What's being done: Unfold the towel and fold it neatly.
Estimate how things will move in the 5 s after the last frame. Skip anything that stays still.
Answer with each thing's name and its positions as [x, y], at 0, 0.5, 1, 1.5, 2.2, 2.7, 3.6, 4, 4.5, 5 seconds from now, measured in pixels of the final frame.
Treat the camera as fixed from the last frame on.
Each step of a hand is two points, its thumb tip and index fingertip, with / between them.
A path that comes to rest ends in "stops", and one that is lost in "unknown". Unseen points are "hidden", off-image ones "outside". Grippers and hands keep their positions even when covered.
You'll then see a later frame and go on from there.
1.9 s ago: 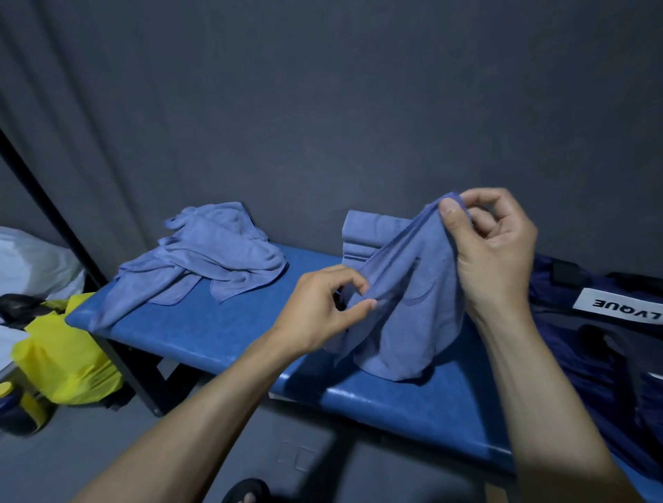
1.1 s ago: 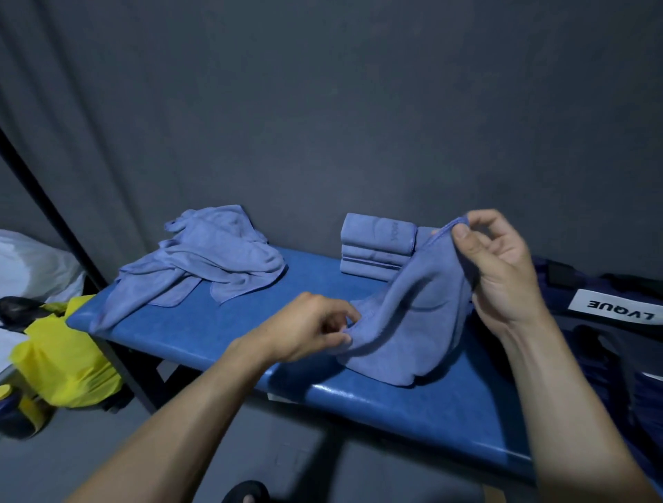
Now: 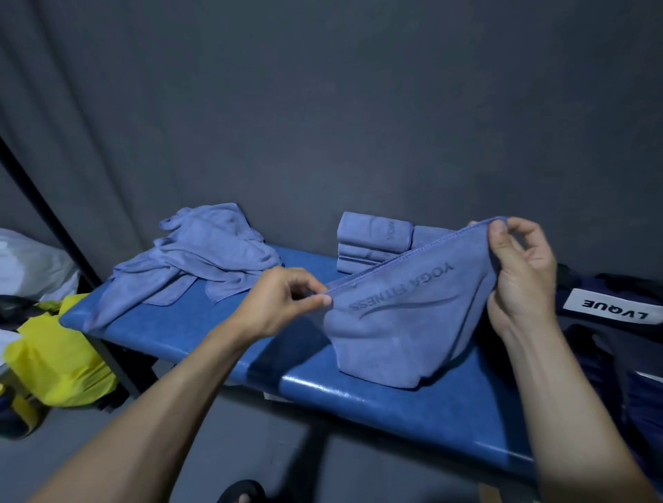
blue yoga fitness towel: [406, 311] [392, 305] [406, 278] [385, 290] [382, 227] [362, 358] [365, 336] [365, 335] [365, 337] [361, 329]
left hand: [329, 299]/[326, 299] [304, 264]/[300, 265] [288, 206]/[287, 191] [283, 222]/[283, 214] [261, 176]/[261, 165] [253, 373]/[267, 360] [301, 290]/[299, 297] [303, 292]/[293, 299] [303, 293]/[296, 297] [301, 270]/[300, 265]
right hand: [490, 224]/[502, 227] [493, 245]/[503, 247] [532, 210]/[534, 214] [494, 235]/[498, 239] [523, 201]/[530, 201] [474, 388]/[461, 378] [433, 308]/[433, 319] [435, 308]/[435, 317] [429, 313]/[437, 319] [436, 315]/[440, 308]

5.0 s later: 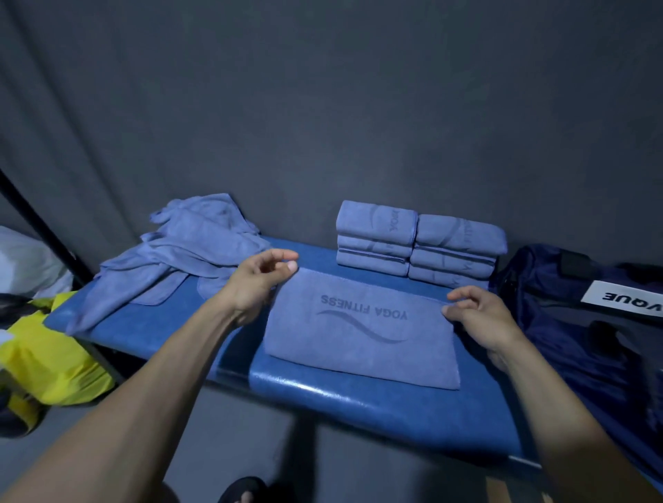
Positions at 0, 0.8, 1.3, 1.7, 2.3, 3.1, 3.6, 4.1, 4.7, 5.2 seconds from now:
blue yoga fitness towel: [363, 329] [365, 340] [364, 314] [322, 326] [290, 196] [303, 311] [305, 313] [305, 314] [298, 315] [297, 320]
left hand: [297, 266]/[296, 261] [374, 251]/[371, 233] [304, 260]/[299, 258] [237, 238]/[245, 236] [253, 211]/[245, 205] [273, 392]/[282, 358] [265, 366]/[280, 357] [269, 364]/[279, 358] [265, 380]/[283, 357] [264, 360]/[257, 378]
right hand: [444, 311]/[448, 304] [353, 276]/[350, 253] [402, 224]/[398, 222] [412, 224]/[413, 242] [345, 197]/[340, 185] [358, 358]/[347, 356] [356, 365]/[344, 364] [339, 390]/[336, 362] [333, 372]/[323, 362] [336, 355]/[334, 352]

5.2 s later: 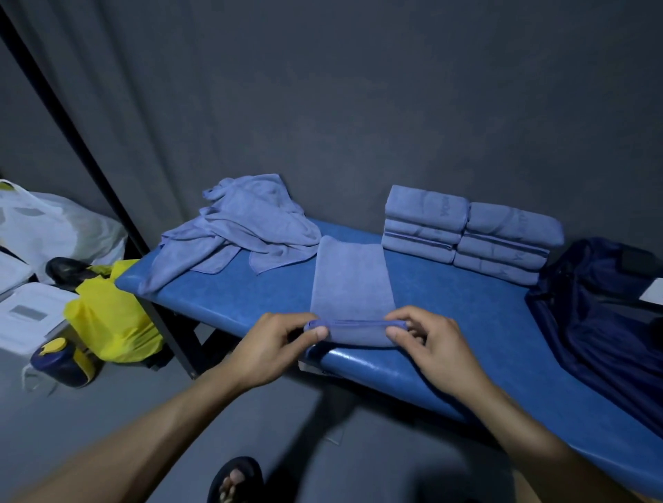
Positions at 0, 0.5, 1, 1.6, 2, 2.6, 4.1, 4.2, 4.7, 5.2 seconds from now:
blue yoga fitness towel: [353, 294] [354, 292] [354, 292] [355, 291] [359, 292] [363, 304] [368, 303] [366, 302] [370, 300] [391, 283]
left hand: [324, 327]/[315, 344] [327, 300]/[296, 322] [330, 302]/[309, 308] [333, 338]/[333, 307] [326, 323]/[334, 314] [328, 301]/[312, 317] [334, 281]/[321, 305] [333, 281]/[315, 300] [338, 273]/[328, 291] [365, 252]/[354, 257]
right hand: [388, 329]/[388, 327] [388, 303]/[392, 307] [389, 301]/[395, 300] [378, 339]/[381, 311] [401, 329]/[391, 319] [398, 304]/[404, 307] [403, 287]/[420, 311] [401, 286]/[415, 308] [398, 288]/[408, 302] [415, 278]/[407, 270]

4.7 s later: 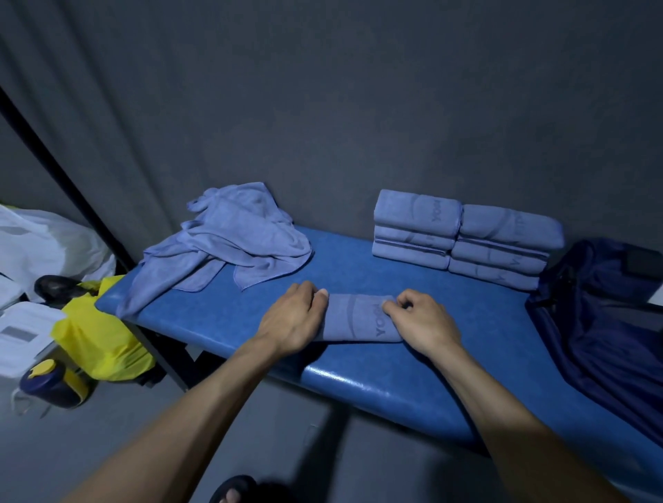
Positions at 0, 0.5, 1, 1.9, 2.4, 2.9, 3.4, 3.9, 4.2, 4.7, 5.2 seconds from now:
blue yoga fitness towel: [357, 317] [377, 301] [394, 302] [405, 266] [409, 260] [404, 260] [404, 263] [410, 265] stops
blue yoga fitness towel: [207, 254] [207, 254] [207, 254] [207, 254] [207, 254] [207, 254] [207, 254] [211, 250] [205, 248] [281, 349] [348, 348]
left hand: [323, 288]/[313, 308] [347, 267]/[337, 273] [364, 262]/[370, 276] [372, 248]/[364, 248] [379, 247]/[367, 247] [377, 263]/[379, 250] [382, 270]/[383, 245] [286, 271]/[271, 263] [261, 231]/[262, 237] [374, 286]/[373, 289] [314, 250]/[300, 262]
right hand: [388, 301]/[399, 316] [402, 294]/[395, 283] [407, 283]/[404, 290] [433, 260]/[432, 269] [434, 256]/[448, 263] [416, 288]/[416, 265] [426, 291]/[417, 268] [371, 271]/[373, 263] [363, 282]/[364, 267] [358, 308]/[347, 293] [431, 313]/[425, 324]

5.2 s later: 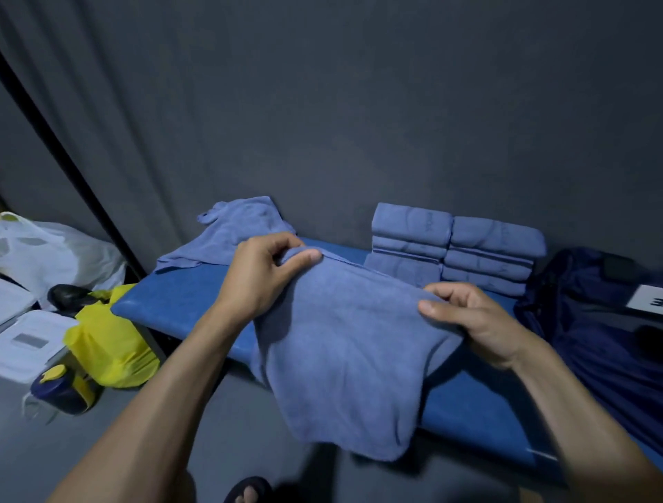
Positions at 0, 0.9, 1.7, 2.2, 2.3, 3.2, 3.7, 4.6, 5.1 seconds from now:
blue yoga fitness towel: [347, 347] [406, 377] [370, 357] [378, 371] [380, 369] [375, 364] [377, 379] [374, 375] [416, 360]
left hand: [316, 254]/[304, 266] [384, 290]/[386, 263] [372, 273]/[365, 287] [390, 295]/[387, 300] [382, 284]/[377, 290] [386, 265]/[383, 291] [389, 277]/[392, 290] [396, 290]/[396, 295] [392, 293]/[399, 298]
right hand: [419, 308]/[416, 321] [426, 299]/[417, 303] [458, 280]/[448, 293] [407, 321]/[400, 322] [417, 325]/[415, 330] [408, 284]/[414, 294] [399, 277]/[410, 294] [403, 281]/[397, 289] [446, 233]/[450, 240]

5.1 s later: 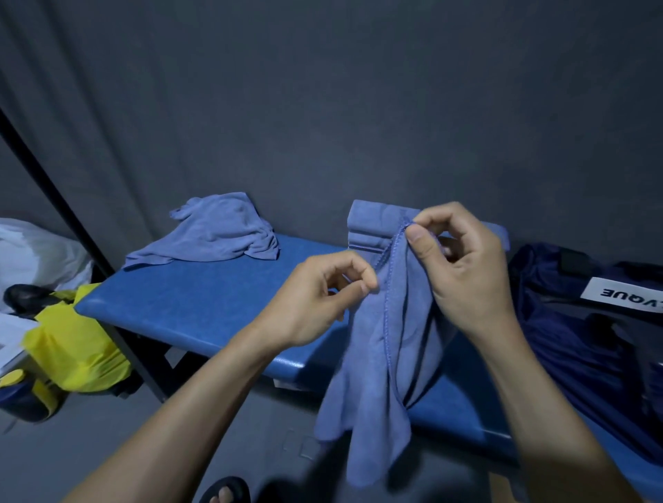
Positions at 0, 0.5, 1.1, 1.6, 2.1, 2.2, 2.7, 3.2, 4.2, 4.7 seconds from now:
blue yoga fitness towel: [383, 347] [380, 337] [364, 332] [377, 326] [381, 326] [381, 325] [379, 323] [383, 315] [369, 277] [359, 262]
left hand: [362, 285]/[369, 289] [386, 305]/[366, 322] [341, 288]/[330, 308] [340, 300]/[338, 313] [309, 278]/[300, 287] [305, 279]/[297, 283] [297, 278]/[280, 280] [289, 257]/[283, 243] [241, 205]/[250, 212] [226, 172]/[240, 165]
right hand: [412, 226]/[415, 232] [409, 218]/[410, 225] [433, 226]/[432, 229] [483, 203]/[482, 211] [487, 213]/[484, 219] [486, 216]/[484, 224] [502, 225]/[498, 230] [515, 228]/[512, 232] [505, 221]/[505, 233] [516, 198]/[516, 211]

